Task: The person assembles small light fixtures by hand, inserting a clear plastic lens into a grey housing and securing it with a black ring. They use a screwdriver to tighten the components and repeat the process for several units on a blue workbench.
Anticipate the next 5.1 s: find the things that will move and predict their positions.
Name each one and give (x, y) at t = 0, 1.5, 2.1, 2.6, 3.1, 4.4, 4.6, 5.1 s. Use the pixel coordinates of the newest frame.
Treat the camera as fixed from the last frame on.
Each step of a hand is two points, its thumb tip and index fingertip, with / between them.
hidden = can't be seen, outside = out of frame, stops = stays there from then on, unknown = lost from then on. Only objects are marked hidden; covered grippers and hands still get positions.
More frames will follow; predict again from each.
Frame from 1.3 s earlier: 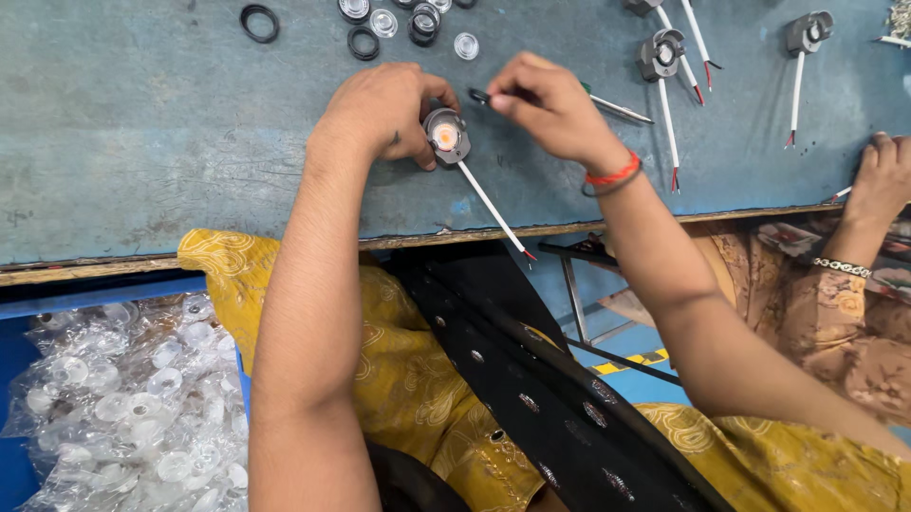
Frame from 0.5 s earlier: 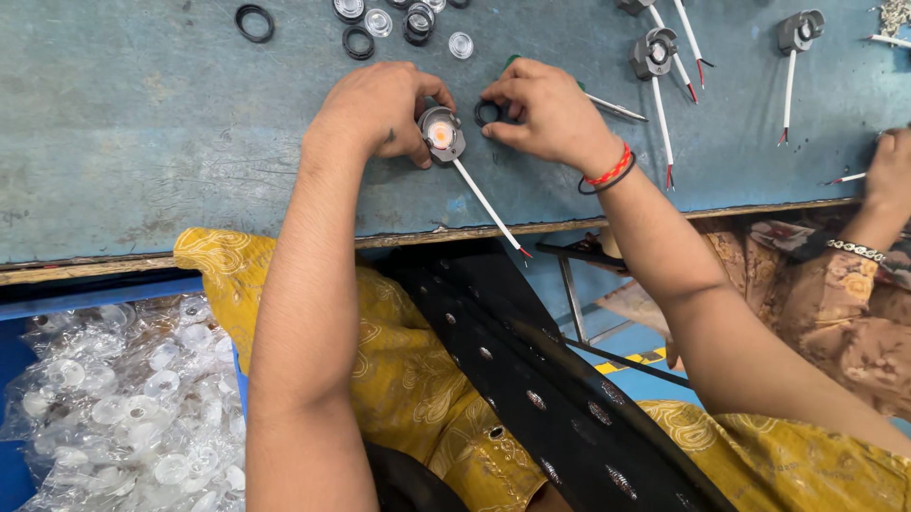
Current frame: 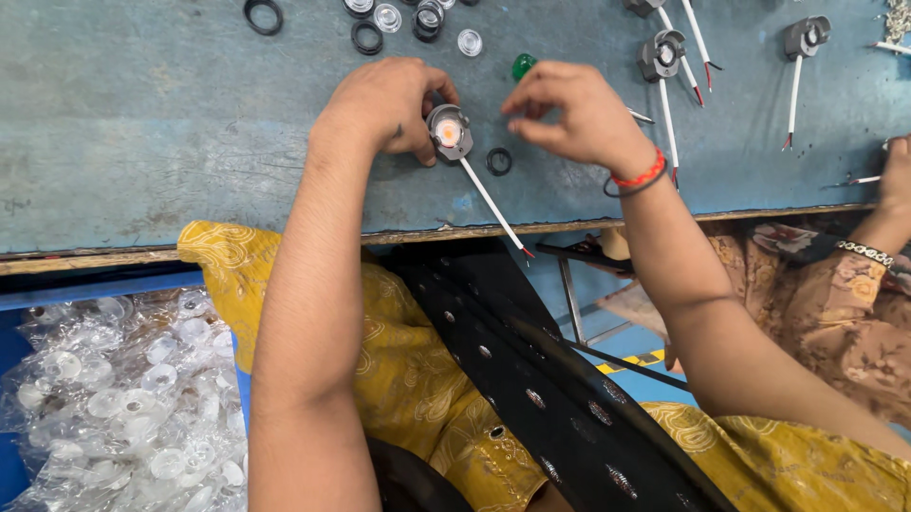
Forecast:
black plastic ring: (498, 161) (449, 131) stops
right hand: (513, 128)/(504, 109) (461, 143)/(449, 115) (464, 151)/(446, 121) (455, 146)/(459, 116) (464, 140)/(449, 117) (454, 145)/(465, 118) (458, 145)/(453, 117) (457, 142)/(470, 117)

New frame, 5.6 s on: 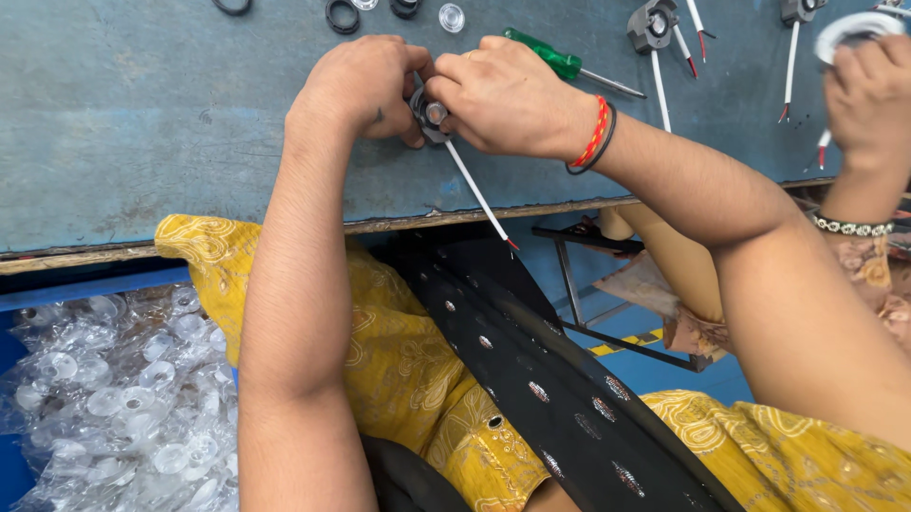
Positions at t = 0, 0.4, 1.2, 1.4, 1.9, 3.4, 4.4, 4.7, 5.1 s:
grey light housing with white cable: (431, 114) (444, 122) (445, 118) (448, 116) (443, 120) (429, 97) (431, 101) (411, 65) (423, 17)
black plastic ring: (434, 112) (447, 119) (447, 118) (450, 117) (445, 118) hidden (434, 102) (416, 67) (428, 15)
green-handled screwdriver: (572, 67) (572, 67) (572, 67) (572, 67) (572, 67) (572, 67) (572, 67) (515, 52) (542, 86)
left hand: (408, 149)/(418, 88) (413, 155)/(431, 78) (428, 155)/(443, 91) (426, 157)/(440, 94) (423, 157)/(429, 95) (419, 139)/(429, 72) (413, 141)/(421, 76) (410, 93)/(412, 23) (418, 62)/outside
right hand: (442, 120)/(448, 99) (460, 134)/(453, 114) (460, 130)/(444, 104) (470, 130)/(450, 111) (459, 136)/(451, 112) (455, 113)/(459, 76) (444, 118)/(439, 93) (518, 26)/(517, 41) (526, 73)/(534, 76)

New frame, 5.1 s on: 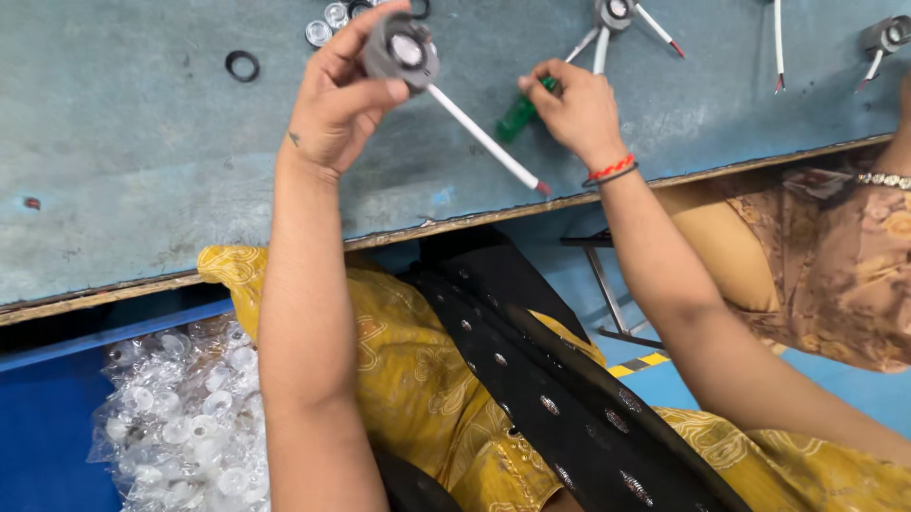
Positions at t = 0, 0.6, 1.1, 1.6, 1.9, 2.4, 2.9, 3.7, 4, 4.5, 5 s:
grey light housing with white cable: (401, 53) (308, 12) outside outside outside outside (329, 6) (390, 30) (409, 32) (329, 16) (381, 53)
black plastic ring: (406, 50) (310, 12) outside outside outside outside (333, 2) hidden hidden (332, 20) (384, 53)
green-handled screwdriver: (538, 94) (494, 100) (441, 101) (447, 102) (447, 103) (452, 90) (450, 111) (443, 111) (444, 103) (450, 92) (524, 92)
left hand: (401, 93)/(398, 11) outside outside outside outside outside outside outside/(385, 4) outside outside outside/(400, 23)
right hand: (528, 82)/(538, 83) (478, 116)/(469, 95) (425, 126)/(421, 97) (427, 120)/(426, 74) (425, 123)/(428, 74) (427, 110)/(428, 71) (437, 135)/(438, 92) (433, 135)/(434, 88) (434, 123)/(430, 78) (443, 112)/(435, 60) (502, 97)/(510, 65)

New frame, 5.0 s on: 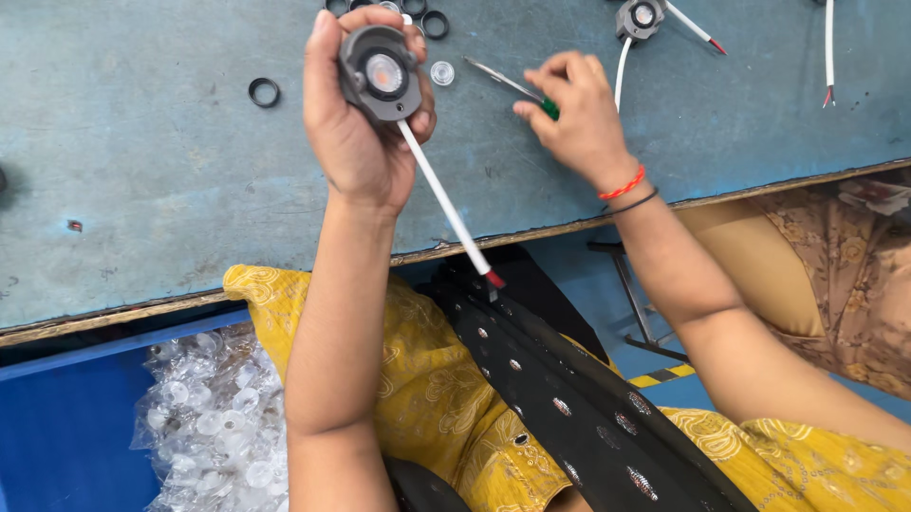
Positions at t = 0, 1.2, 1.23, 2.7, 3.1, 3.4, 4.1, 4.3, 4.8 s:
grey light housing with white cable: (380, 73) (391, 76) (390, 76) (367, 62) (391, 56) (386, 92) (388, 88) (387, 85) (385, 73)
black plastic ring: (383, 73) (396, 78) (396, 77) hidden hidden (389, 94) (394, 90) stops
green-handled screwdriver: (535, 98) hidden hidden (562, 96) stops
left hand: (313, 22)/(396, 42) (332, 16)/(401, 52) (331, 19)/(399, 51) (304, 33)/(361, 35) (347, 15)/(390, 20) (306, 10)/(413, 61) (319, 32)/(400, 52) (314, 36)/(395, 48) (319, 26)/(388, 36)
right hand: (513, 104)/(520, 72) (418, 103)/(405, 63) (414, 101)/(403, 62) (383, 86)/(381, 53) (409, 84)/(398, 56) (474, 84)/(472, 63) (404, 111)/(402, 74) (403, 108)/(398, 71) (401, 90)/(393, 60)

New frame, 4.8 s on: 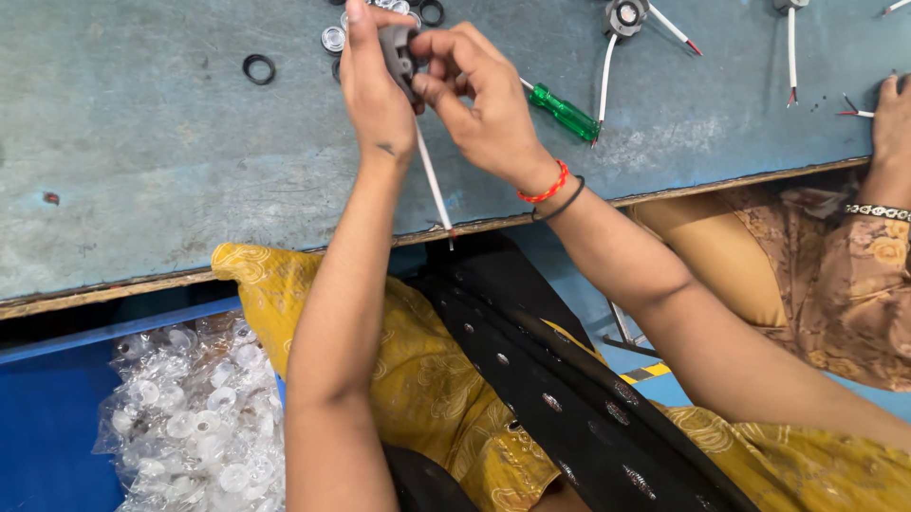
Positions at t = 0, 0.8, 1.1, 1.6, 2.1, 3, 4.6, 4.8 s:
grey light housing with white cable: (401, 61) (405, 66) (405, 60) (422, 44) (536, 45) hidden outside outside
black plastic ring: (420, 70) (414, 68) (412, 59) (494, 50) (536, 45) hidden outside outside
left hand: (341, 7)/(405, 25) outside/(442, 37) outside/(434, 32) (362, 5)/(416, 10) outside outside unknown
right hand: (418, 80)/(413, 48) (441, 103)/(439, 50) (428, 97)/(432, 44) (439, 75)/(433, 24) (563, 55)/(551, 48) outside (430, 50)/(430, 40) (433, 48)/(434, 39)

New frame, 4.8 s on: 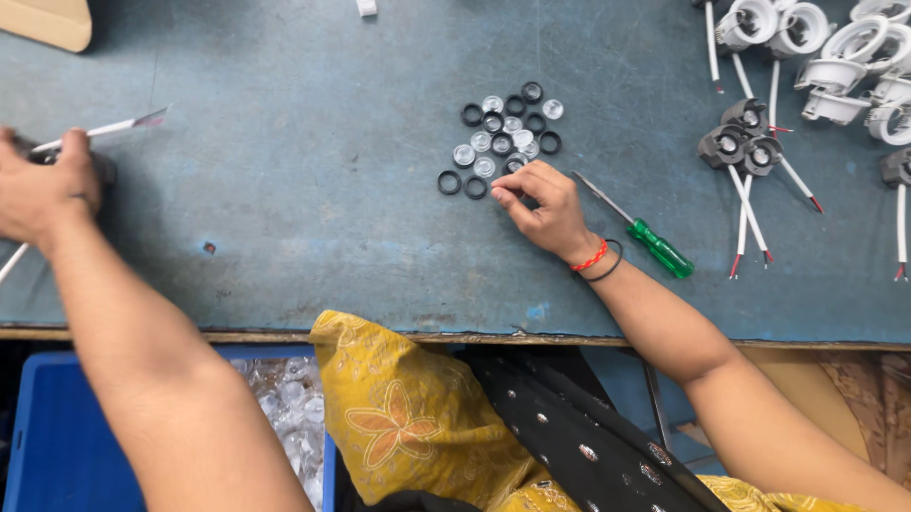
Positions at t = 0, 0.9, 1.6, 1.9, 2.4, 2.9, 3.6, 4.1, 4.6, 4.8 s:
grey light housing with white cable: hidden (301, 164) (440, 231) (459, 243) (471, 243) (479, 232) (484, 233) stops
clear plastic lens: (523, 190) (523, 190) (523, 190) (523, 190) (523, 190) (523, 176) (488, 234) stops
grey light housing with white cable: (23, 151) (264, 145) stops
left hand: (93, 141)/(19, 135) (328, 170)/(298, 146) (439, 193)/(426, 215) (454, 234)/(440, 216) (460, 261)/(482, 221) (473, 263)/(482, 211) stops
right hand: (497, 191)/(498, 185) (502, 196)/(506, 196) (458, 258)/(451, 221) (489, 244)/(491, 237) (543, 161)/(544, 146) (523, 191)/(524, 177) (498, 250)/(494, 234) (513, 241)/(495, 228) (509, 249)/(491, 236) (508, 249)/(490, 238)

